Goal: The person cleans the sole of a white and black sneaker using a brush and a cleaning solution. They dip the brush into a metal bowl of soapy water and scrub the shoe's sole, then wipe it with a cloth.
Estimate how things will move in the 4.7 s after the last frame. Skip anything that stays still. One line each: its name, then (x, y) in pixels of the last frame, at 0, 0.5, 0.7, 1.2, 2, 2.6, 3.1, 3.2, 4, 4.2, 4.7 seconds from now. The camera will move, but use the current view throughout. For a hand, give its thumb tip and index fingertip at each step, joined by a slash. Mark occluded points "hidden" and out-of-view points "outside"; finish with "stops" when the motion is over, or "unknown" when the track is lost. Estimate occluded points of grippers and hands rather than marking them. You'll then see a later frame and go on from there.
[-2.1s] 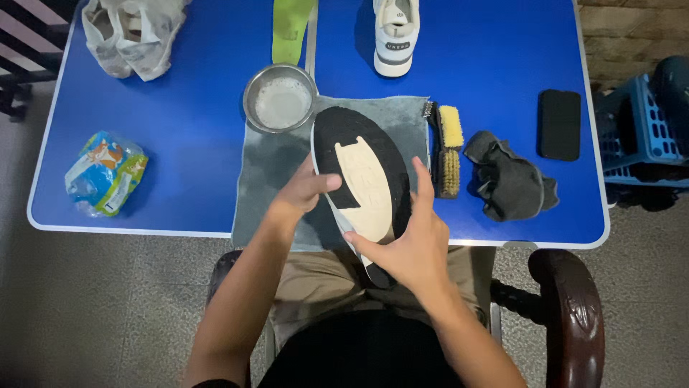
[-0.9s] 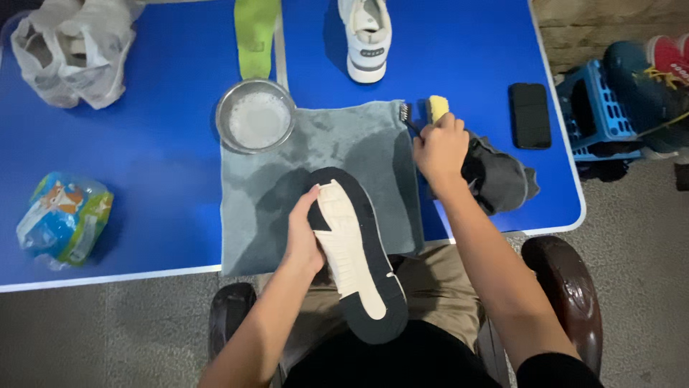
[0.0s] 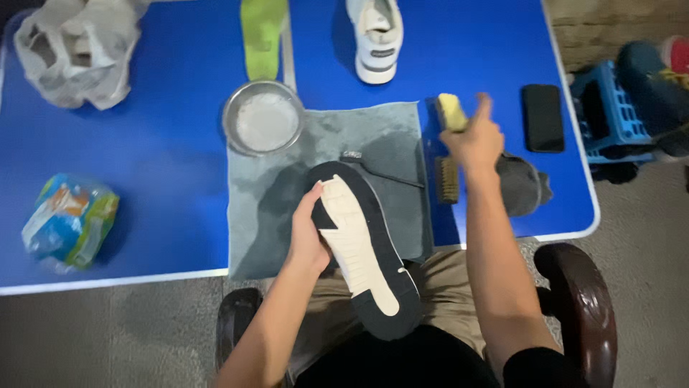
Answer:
white sneaker with black and cream sole: (361, 248) (349, 246) (348, 242) (359, 249) (372, 257) (376, 262) (371, 264) (373, 264) (376, 272) stops
wooden brush with yellow bristles: (451, 112) (407, 123) (404, 115) (434, 113) (242, 121) (237, 121) (188, 64) (176, 49) (218, 41) (238, 28) (264, 11)
left hand: (323, 185)/(334, 190) (322, 186)/(318, 168) (322, 188)/(322, 171) (334, 194)/(338, 179) (334, 194)/(339, 188) (347, 201)/(352, 196) (344, 203)/(353, 199) (345, 205)/(356, 198) (365, 212)/(374, 214) (361, 211)/(372, 209) (369, 211)/(380, 210)
right hand: (442, 143)/(474, 101) (430, 111)/(408, 107) (427, 109)/(415, 104) (476, 108)/(434, 101) (259, 149)/(231, 105) (254, 146)/(223, 99) (227, 115)/(168, 42) (216, 102)/(155, 29) (228, 94)/(218, 40) (228, 60)/(249, 28) (242, 56)/(271, 22)

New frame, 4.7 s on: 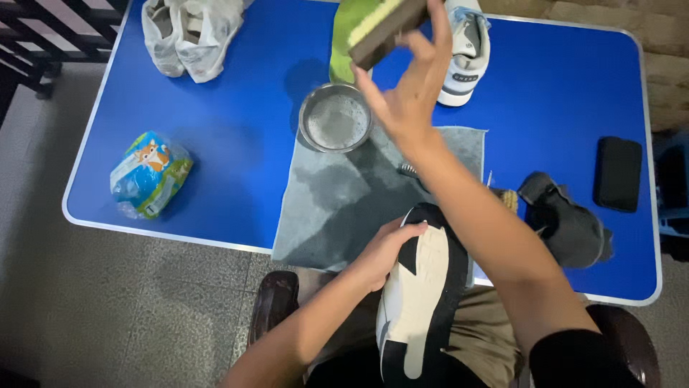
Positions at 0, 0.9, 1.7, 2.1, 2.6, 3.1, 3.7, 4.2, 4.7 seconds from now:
white sneaker with black and cream sole: (422, 293) (425, 304) (436, 316) (422, 331) (417, 349) (418, 344) (431, 338) (426, 340) (425, 343)
wooden brush with yellow bristles: (388, 29) (458, 129) (471, 256) (453, 307) (450, 305) (452, 298) (464, 285) (462, 290) (460, 298)
left hand: (426, 228)/(435, 231) (425, 235)/(433, 234) (447, 235)/(437, 237) (416, 234)/(411, 244) (408, 233)/(415, 243) (414, 274)/(410, 243) (424, 283)/(418, 251) (424, 251)/(423, 253) (416, 259)/(413, 251)
right hand: (351, 64)/(389, 38) (447, 159)/(492, 117) (456, 302)/(486, 267) (455, 339)/(476, 292) (451, 327)/(476, 286) (447, 314)/(478, 278) (460, 326)/(488, 282) (452, 325)/(484, 282) (456, 313)/(486, 279)

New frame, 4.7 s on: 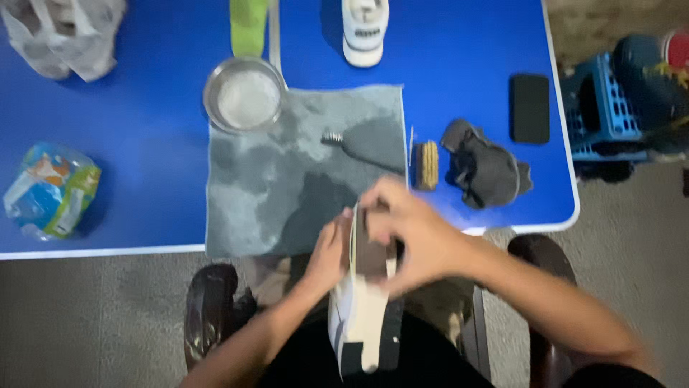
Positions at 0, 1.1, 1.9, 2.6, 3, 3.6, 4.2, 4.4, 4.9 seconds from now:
white sneaker with black and cream sole: (365, 293) (365, 283) (367, 283) (368, 276) (368, 278) (363, 300) (370, 258) (369, 272) (375, 271)
wooden brush with yellow bristles: (369, 242) (397, 228) (404, 273) (399, 235) (394, 219) (367, 269) (388, 194) (378, 229) (390, 223)
left hand: (344, 216)/(345, 211) (344, 204)/(351, 228) (344, 207)/(350, 226) (345, 207)/(360, 221) (343, 205)/(366, 207) (337, 207)/(350, 200) (356, 189)/(369, 194) (355, 191)/(368, 210) (362, 196)/(374, 214)
right hand: (369, 258)/(389, 219) (388, 253)/(419, 218) (404, 310)/(420, 244) (402, 301)/(406, 253) (387, 267)/(415, 223) (368, 298)/(381, 250) (383, 245)/(405, 203) (375, 260)/(404, 221) (386, 254)/(412, 213)

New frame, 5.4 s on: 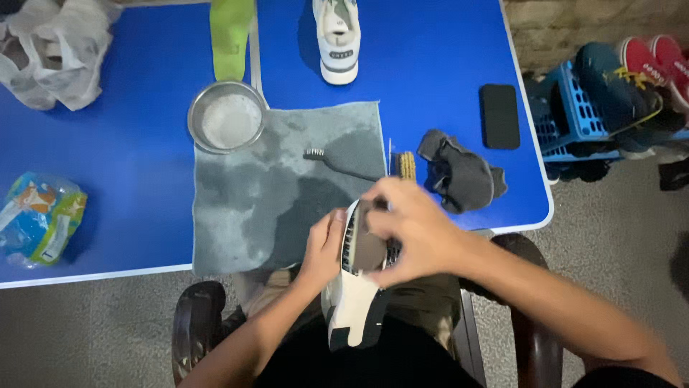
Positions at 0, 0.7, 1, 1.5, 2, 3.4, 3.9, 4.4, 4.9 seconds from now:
white sneaker with black and cream sole: (356, 280) (362, 282) (375, 281) (360, 287) (355, 286) (349, 294) (354, 298) (361, 279) (310, 227)
wooden brush with yellow bristles: (369, 235) (387, 217) (414, 200) (404, 250) (389, 281) (344, 268) (338, 253) (380, 140) (335, 132)
left hand: (334, 213)/(349, 225) (340, 213)/(354, 213) (343, 207)/(361, 219) (331, 219)/(328, 230) (321, 218)/(323, 231) (325, 214)/(325, 217) (330, 216)/(337, 216) (330, 210)/(338, 237) (262, 174)/(273, 196)
right hand: (369, 273)/(390, 232) (375, 255)/(419, 212) (407, 245)/(445, 205) (400, 302)/(415, 264) (390, 315)/(397, 275) (348, 293)/(368, 243) (348, 270)/(366, 230) (371, 167)/(403, 149) (337, 154)/(356, 134)

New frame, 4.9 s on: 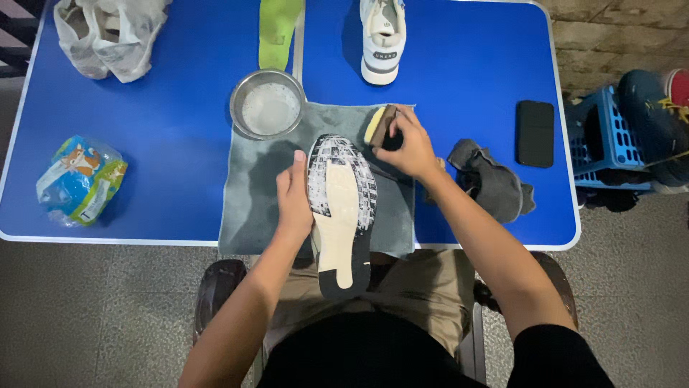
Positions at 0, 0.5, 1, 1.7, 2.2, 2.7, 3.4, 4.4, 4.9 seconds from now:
white sneaker with black and cream sole: (341, 216) (336, 216) (326, 242) (343, 258) (372, 259) (366, 266) (373, 290) (353, 220) (357, 212)
thin black detail brush: (385, 172) (376, 177) (409, 178) (380, 232) (387, 229) (431, 233) (420, 244) (418, 181) (407, 194)
left hand: (303, 158)/(309, 181) (298, 156)/(303, 172) (320, 152)/(323, 170) (304, 174)/(311, 184) (336, 177)/(350, 192) (346, 187)/(363, 204) (356, 207)/(351, 225) (337, 169)/(331, 174) (340, 157)/(337, 184)
right hand: (375, 148)/(397, 131) (380, 180)/(383, 174) (421, 184)/(416, 184) (397, 236)/(387, 230) (401, 219)/(406, 220) (416, 215)/(449, 218) (397, 234)/(427, 236) (398, 176)/(421, 192) (395, 180)/(421, 202)

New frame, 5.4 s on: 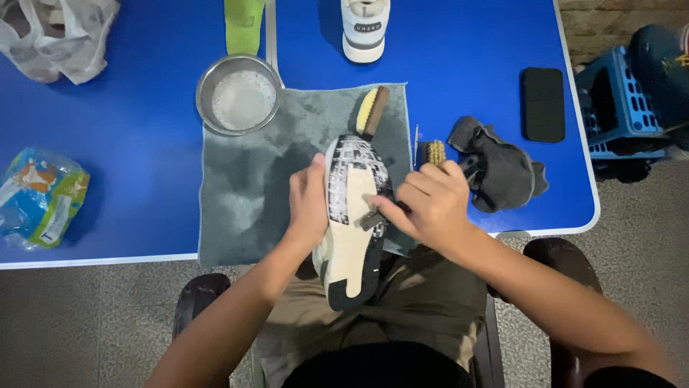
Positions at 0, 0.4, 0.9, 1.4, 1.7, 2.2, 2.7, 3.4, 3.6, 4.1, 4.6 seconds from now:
white sneaker with black and cream sole: (353, 221) (362, 239) (348, 243) (351, 246) (356, 240) (358, 244) (355, 249) (356, 249) (359, 245) (361, 245) (357, 250)
thin black detail brush: (396, 207) (396, 193) (397, 190) (397, 193) (402, 184) (405, 182) (403, 192) (398, 201) (402, 189) (413, 178) (406, 182)
left hand: (319, 162)/(324, 168) (343, 158)/(338, 177) (365, 165)/(358, 193) (364, 167)/(358, 199) (355, 163)/(351, 201) (359, 166)/(350, 204) (368, 172)/(354, 209) (366, 166)/(354, 199) (366, 168)/(356, 204) (354, 167)/(355, 195) (353, 165)/(357, 197)
right hand: (375, 194)/(410, 204) (380, 185)/(408, 206) (377, 187)/(408, 199) (376, 192)/(407, 200) (382, 179)/(414, 187) (383, 185)/(420, 196) (380, 194)/(416, 198) (381, 180)/(416, 194) (389, 171)/(417, 187) (387, 170)/(416, 185) (382, 183)/(407, 195)

